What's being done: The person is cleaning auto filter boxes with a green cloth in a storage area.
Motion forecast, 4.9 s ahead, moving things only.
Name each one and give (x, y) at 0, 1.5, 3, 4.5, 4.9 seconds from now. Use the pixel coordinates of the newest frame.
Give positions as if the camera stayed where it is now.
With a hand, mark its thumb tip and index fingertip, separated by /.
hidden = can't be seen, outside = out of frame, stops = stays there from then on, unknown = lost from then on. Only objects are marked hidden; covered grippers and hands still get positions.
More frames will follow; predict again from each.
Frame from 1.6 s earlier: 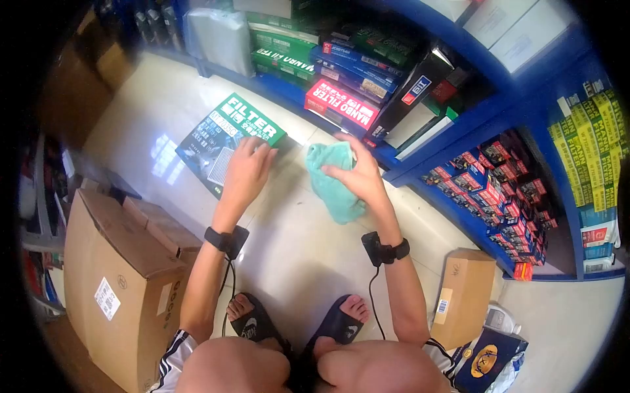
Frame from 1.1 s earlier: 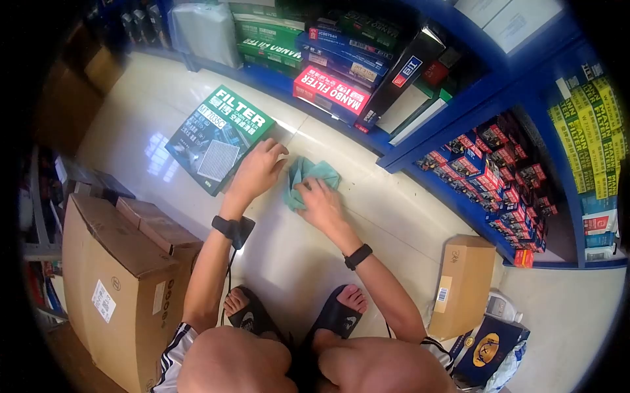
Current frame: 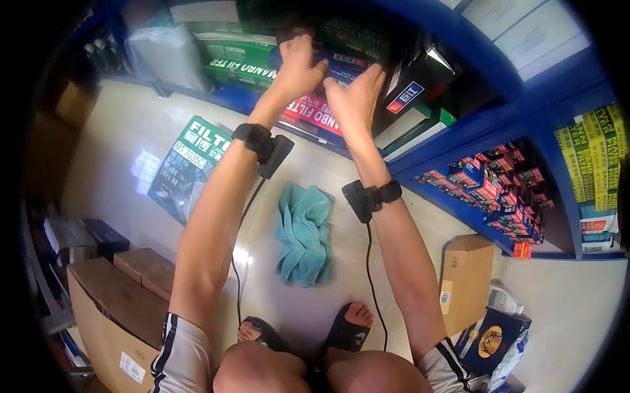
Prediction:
green cloth: (304, 234) (304, 234) (307, 230) (225, 197) (232, 183)
dark green Manbo filter box: (349, 39) (288, 192) (239, 200) (214, 205) (215, 208)
left hand: (325, 59)/(315, 35) (229, 191)/(227, 181) (215, 228)/(210, 217) (207, 242)/(211, 231) (207, 240)/(216, 236)
right hand: (329, 76)/(375, 59) (352, 191)/(359, 170) (307, 245)/(301, 224) (226, 247)/(200, 236) (222, 222)/(201, 210)

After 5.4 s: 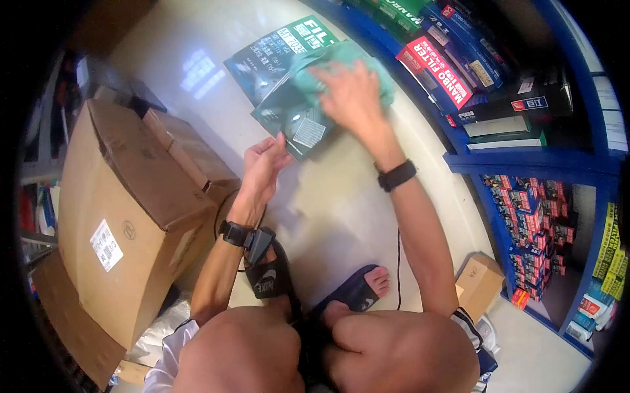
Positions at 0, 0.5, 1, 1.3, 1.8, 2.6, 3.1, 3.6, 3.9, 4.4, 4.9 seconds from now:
green cloth: (340, 79) (317, 84) (311, 95) (314, 83) (316, 96) (370, 75) (371, 77) (375, 82) (411, 105) (352, 124) (320, 118)
dark green Manbo filter box: (313, 102) (315, 102) (326, 94) (323, 99) (321, 98) (317, 103) (319, 101) (317, 97) (324, 97) (314, 79) (308, 80)
left hand: (281, 132)/(288, 137) (281, 134)/(287, 136) (279, 135)/(286, 135) (281, 134)/(286, 137) (277, 133)/(284, 138) (286, 134)/(256, 131) (302, 167)/(312, 112) (291, 154)/(310, 129) (296, 156)/(309, 126) (289, 134)/(272, 105) (287, 131)/(267, 105)
right hand: (325, 90)/(314, 64) (305, 95)/(300, 73) (293, 121)/(278, 105) (295, 102)/(284, 81) (294, 130)/(288, 106) (348, 90)/(353, 68) (347, 89)/(350, 66) (348, 91)/(353, 68) (397, 97)/(414, 78) (333, 119)/(333, 84) (315, 108)/(320, 71)

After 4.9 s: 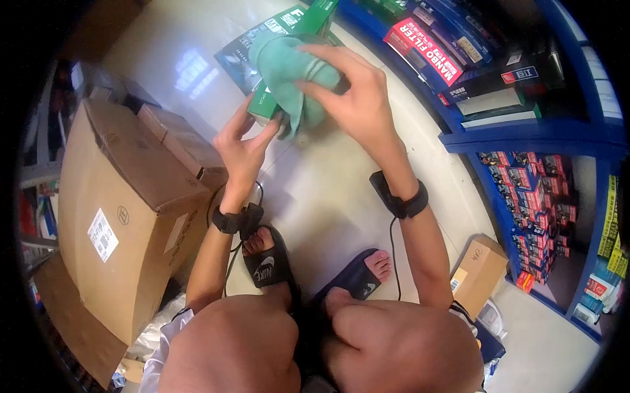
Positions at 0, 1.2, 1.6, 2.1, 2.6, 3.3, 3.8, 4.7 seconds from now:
green cloth: (292, 77) (296, 34) (269, 71) (309, 7) (274, 59) (276, 58) (277, 62) (285, 87)
dark green Manbo filter box: (293, 63) (287, 73) (295, 55) (289, 57) (289, 55) (277, 67) (280, 67) (288, 71)
left hand: (275, 113)/(255, 90) (274, 122)/(257, 97) (269, 123)/(254, 98) (268, 115)/(252, 91) (271, 117)/(254, 96) (234, 102)/(234, 101) (242, 101)/(243, 104) (243, 110)/(245, 110)
right hand: (299, 84)/(301, 49) (309, 43)/(295, 22) (281, 98)/(260, 75) (321, 13)/outside (291, 82)/(273, 58) (288, 79)/(267, 62) (277, 71)/(257, 64) (284, 111)/(261, 98)

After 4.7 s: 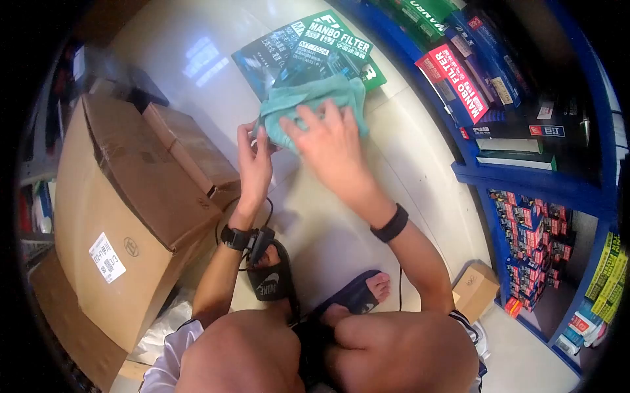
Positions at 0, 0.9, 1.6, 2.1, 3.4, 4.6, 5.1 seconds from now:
green cloth: (313, 108) (351, 59) (330, 118) (347, 66) (362, 110) (408, 155) (402, 165)
dark green Manbo filter box: (315, 86) (313, 97) (311, 86) (304, 88) (320, 138) (364, 160) (370, 148)
left hand: (263, 125)/(263, 123) (313, 166)/(311, 130) (292, 143)/(301, 125) (294, 149)/(308, 120) (303, 131)/(284, 117) (348, 170)/(346, 139) (352, 167)/(348, 143)
right hand: (309, 134)/(285, 116) (355, 58)/(339, 37) (333, 134)/(338, 107) (345, 57)/(353, 35) (369, 123)/(368, 98) (395, 176)/(394, 156) (369, 187)/(367, 165)

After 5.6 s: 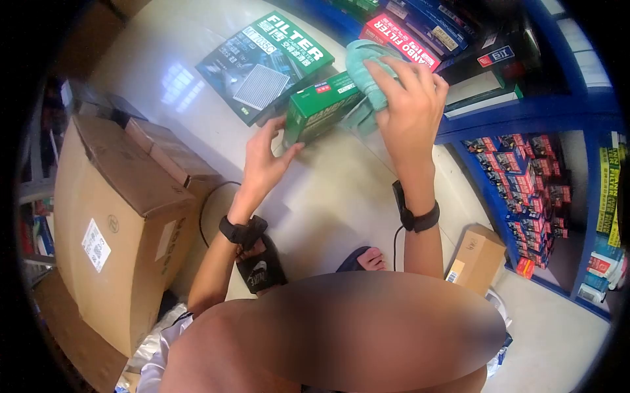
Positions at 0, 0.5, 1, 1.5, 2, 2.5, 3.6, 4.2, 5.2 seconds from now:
green cloth: (370, 81) (387, 95) (362, 122) (346, 126) (348, 123) (335, 119) (347, 99) (347, 102) (336, 124)
dark green Manbo filter box: (327, 106) (308, 104) (272, 87) (266, 85) (268, 83) (279, 73) (271, 78) (270, 80) (254, 65)
left hand: (299, 139)/(287, 114) (292, 125)/(278, 113) (258, 96)/(239, 100) (252, 127)/(264, 94) (283, 139)/(297, 107) (300, 129)/(307, 93) (296, 133)/(304, 100) (294, 136)/(300, 103) (268, 113)/(257, 68)
right hand: (386, 90)/(370, 61) (406, 103)/(399, 71) (375, 118)/(372, 92) (357, 119)/(354, 96) (361, 118)/(361, 92) (339, 142)/(336, 112) (352, 108)/(353, 80) (353, 107)/(355, 82) (348, 122)/(349, 96)

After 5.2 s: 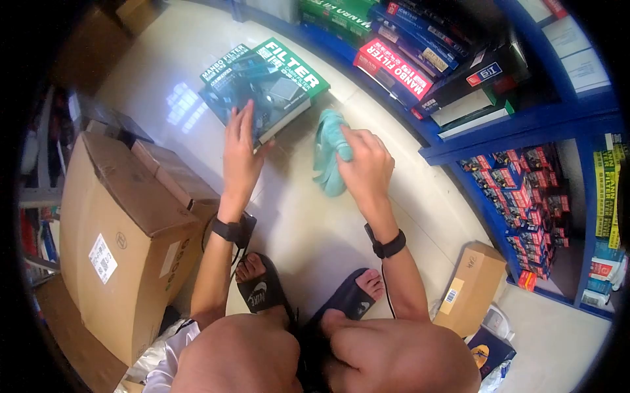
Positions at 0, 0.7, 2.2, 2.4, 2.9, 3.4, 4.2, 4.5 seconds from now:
green cloth: (331, 151) (334, 164) (334, 171) (334, 171) (334, 171) (334, 171) (334, 171) (330, 175)
dark green Manbo filter box: (253, 94) (250, 87) (237, 85) stops
black and blue cabin filter box: (431, 20) (431, 20) (423, 17) (414, 15) (418, 19) (412, 37) (350, 95) (332, 98)
left hand: (267, 140)/(255, 98) (263, 131)/(252, 95) (388, 22)/outside (381, 17)/outside (359, 18)/(355, 11) (346, 20)/(342, 24) (291, 138)/(293, 120) (288, 147)/(285, 129)
right hand: (342, 149)/(342, 124) (335, 176)/(329, 159) (423, 25)/(448, 34) (423, 25)/(447, 35) (413, 58)/(446, 42) (446, 76)/(453, 80) (407, 134)/(410, 123) (334, 185)/(345, 162)

